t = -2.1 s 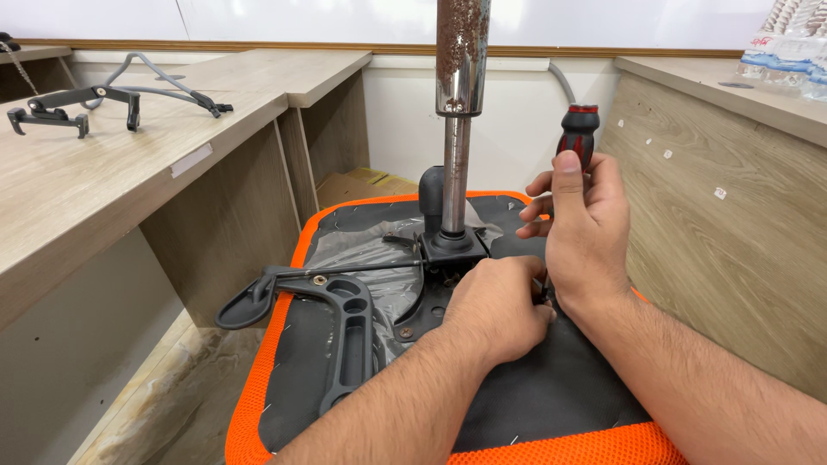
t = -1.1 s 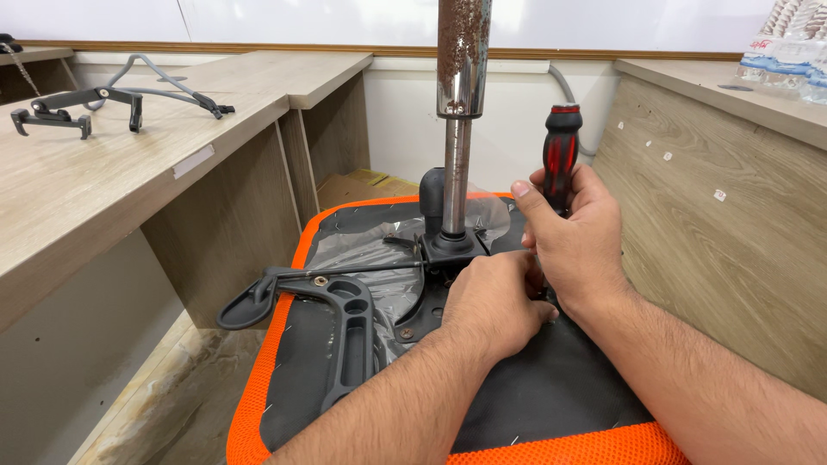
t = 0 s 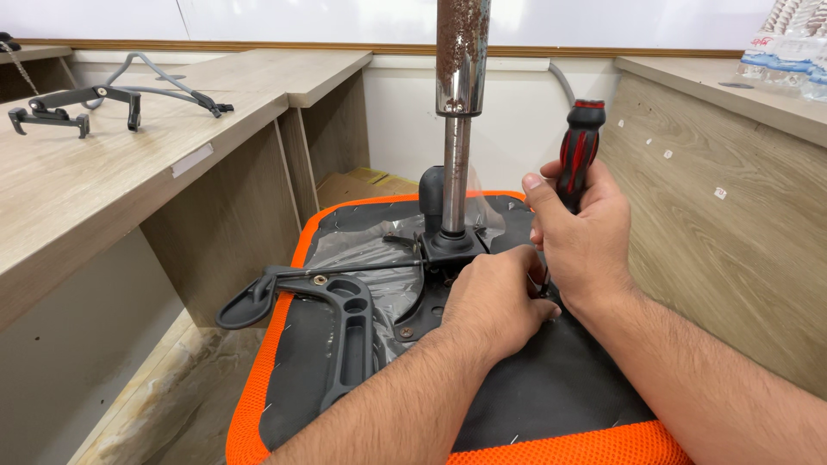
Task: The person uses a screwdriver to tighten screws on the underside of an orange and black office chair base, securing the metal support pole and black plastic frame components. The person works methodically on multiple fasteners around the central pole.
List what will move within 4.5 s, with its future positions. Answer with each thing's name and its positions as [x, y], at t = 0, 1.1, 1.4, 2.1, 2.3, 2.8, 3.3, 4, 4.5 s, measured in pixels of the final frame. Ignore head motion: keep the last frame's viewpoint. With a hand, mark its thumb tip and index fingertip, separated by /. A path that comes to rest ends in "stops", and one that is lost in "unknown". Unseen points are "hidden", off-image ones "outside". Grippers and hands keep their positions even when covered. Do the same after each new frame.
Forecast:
red and black screwdriver: [571, 183] [575, 182] [570, 181] [569, 180] [568, 180] [571, 173] [604, 166] [615, 171] [619, 171]
small metal screw: hidden [545, 298] [547, 297] [547, 296] [543, 292] [534, 281] [524, 271] [519, 262] [517, 263]
left hand: [549, 316]/[534, 285] [545, 316]/[540, 285] [544, 313]/[549, 274] [547, 315]/[548, 280] [549, 317]/[536, 281] [554, 309]/[536, 274] [541, 286]/[518, 270] [529, 272]/[518, 267] [522, 269]/[510, 262]
right hand: [529, 179]/[543, 176] [542, 172]/[551, 171] [537, 174]/[548, 172] [536, 175]/[549, 173] [535, 176]/[548, 173] [536, 176]/[549, 171] [579, 159]/[576, 164] [594, 159]/[589, 166] [598, 156]/[595, 166]

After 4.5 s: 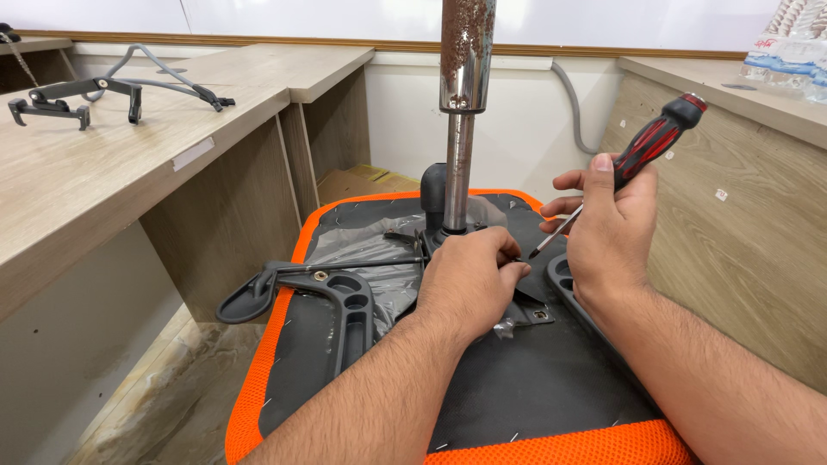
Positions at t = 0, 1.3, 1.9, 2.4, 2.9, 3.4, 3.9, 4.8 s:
red and black screwdriver: [625, 168] [523, 222] [511, 267] [539, 286] stops
small metal screw: [519, 261] hidden hidden hidden [485, 228] [467, 236] [469, 232] [489, 213]
left hand: [525, 266]/[512, 260] [458, 244]/[459, 242] [487, 290]/[469, 287] [489, 229]/[485, 243] [455, 220]/[466, 217] [446, 210]/[461, 201] [457, 215]/[467, 211] [480, 191]/[490, 216]
right hand: [603, 154]/[600, 163] [513, 226]/[521, 222] [509, 273]/[522, 256] [499, 231]/[489, 233] [497, 233]/[496, 231] [478, 241]/[471, 236] [478, 236]/[469, 231] [495, 210]/[487, 202]

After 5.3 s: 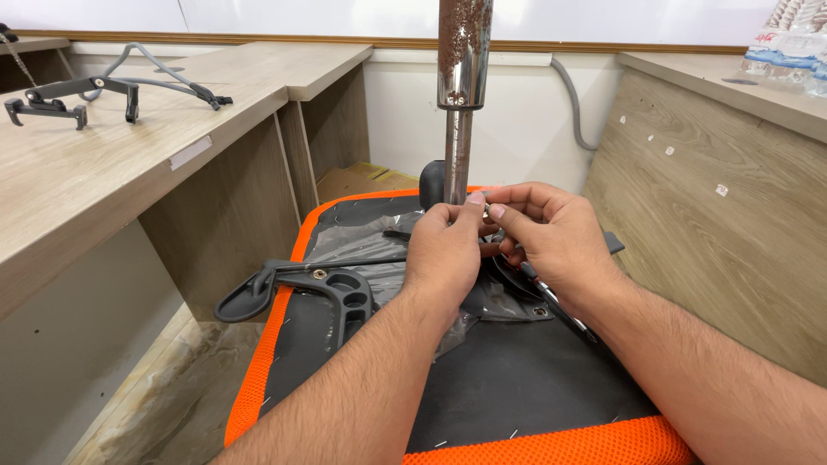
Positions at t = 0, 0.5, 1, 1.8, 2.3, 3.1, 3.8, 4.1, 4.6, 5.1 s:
red and black screwdriver: [532, 276] [532, 276] [532, 276] [532, 276] [532, 276] [532, 276] [514, 261] [546, 246] [613, 211] [606, 228]
left hand: [475, 195]/[484, 217] [473, 205]/[485, 223] [467, 208]/[486, 228] [484, 210]/[486, 219] [501, 215]/[501, 207] [496, 207]/[488, 221] [497, 225]/[498, 222] [497, 228]/[501, 229] [514, 247]/[522, 256] [501, 275]/[502, 287]
right hand: [495, 211]/[485, 205] [486, 230]/[480, 215] [486, 228]/[482, 220] [492, 217]/[495, 219] [504, 211]/[501, 226] [500, 206]/[494, 226] [514, 269]/[521, 239] [552, 213]/[553, 203] [667, 148]/[634, 160] [696, 146]/[624, 182]

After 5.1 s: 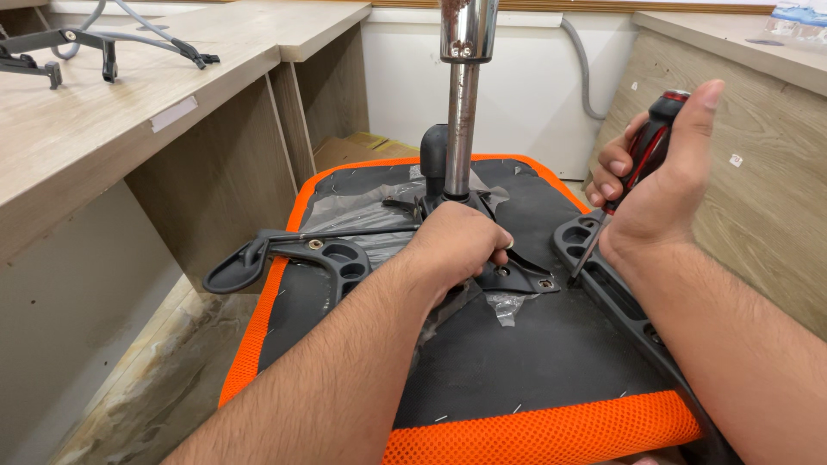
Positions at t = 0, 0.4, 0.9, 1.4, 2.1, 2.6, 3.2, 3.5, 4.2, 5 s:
red and black screwdriver: [628, 178] [625, 181] [629, 173] [613, 162] [622, 131] [617, 123] [605, 117] [572, 123] [558, 134] [569, 131]
small metal screw: hidden [541, 244] [545, 258] [549, 271] stops
left hand: [506, 240]/[506, 253] [535, 240]/[544, 252] [543, 253]/[545, 265] [560, 254]/[558, 250] [559, 262]/[550, 249] [555, 268]/[548, 252] [563, 262]/[548, 254] [563, 262]/[552, 254] [566, 256]/[557, 252] [566, 257]/[546, 249]
right hand: [728, 94]/[641, 140] [724, 91]/[639, 136] [713, 87]/[634, 134] [654, 109]/[627, 103] [657, 71]/[640, 78] [655, 75]/[627, 81] [627, 77]/[613, 75] [572, 101]/[564, 91] [559, 108]/[546, 105] [550, 118]/[558, 120]

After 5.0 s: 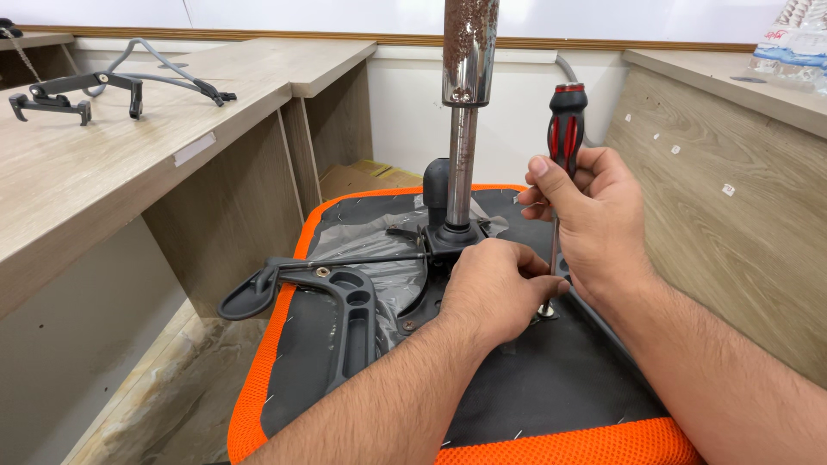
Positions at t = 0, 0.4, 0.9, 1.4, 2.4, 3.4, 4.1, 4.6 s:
right hand: [543, 160]/[551, 161] [536, 159]/[528, 169] [546, 152]/[543, 161] [550, 156]/[553, 166] [577, 157]/[542, 169] [541, 165]/[546, 174] stops

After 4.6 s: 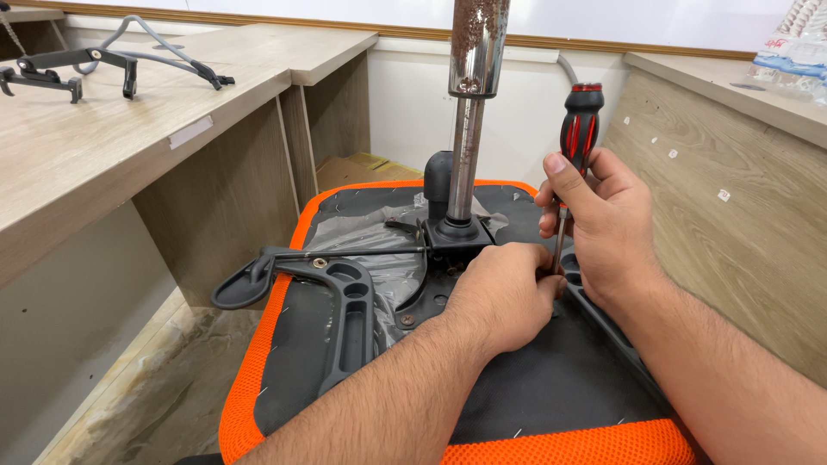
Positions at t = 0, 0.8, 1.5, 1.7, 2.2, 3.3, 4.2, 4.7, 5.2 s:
red and black screwdriver: [570, 178] [570, 179] [571, 183] [583, 179] [578, 184] [579, 189] [576, 186] [580, 193] [568, 188]
right hand: [551, 159]/[552, 170] [559, 156]/[552, 164] [580, 150]/[557, 160] [557, 157]/[567, 165] [575, 152]/[550, 162] [583, 154]/[556, 162] [552, 168]/[564, 167] [591, 160]/[557, 168] [549, 168]/[556, 176]

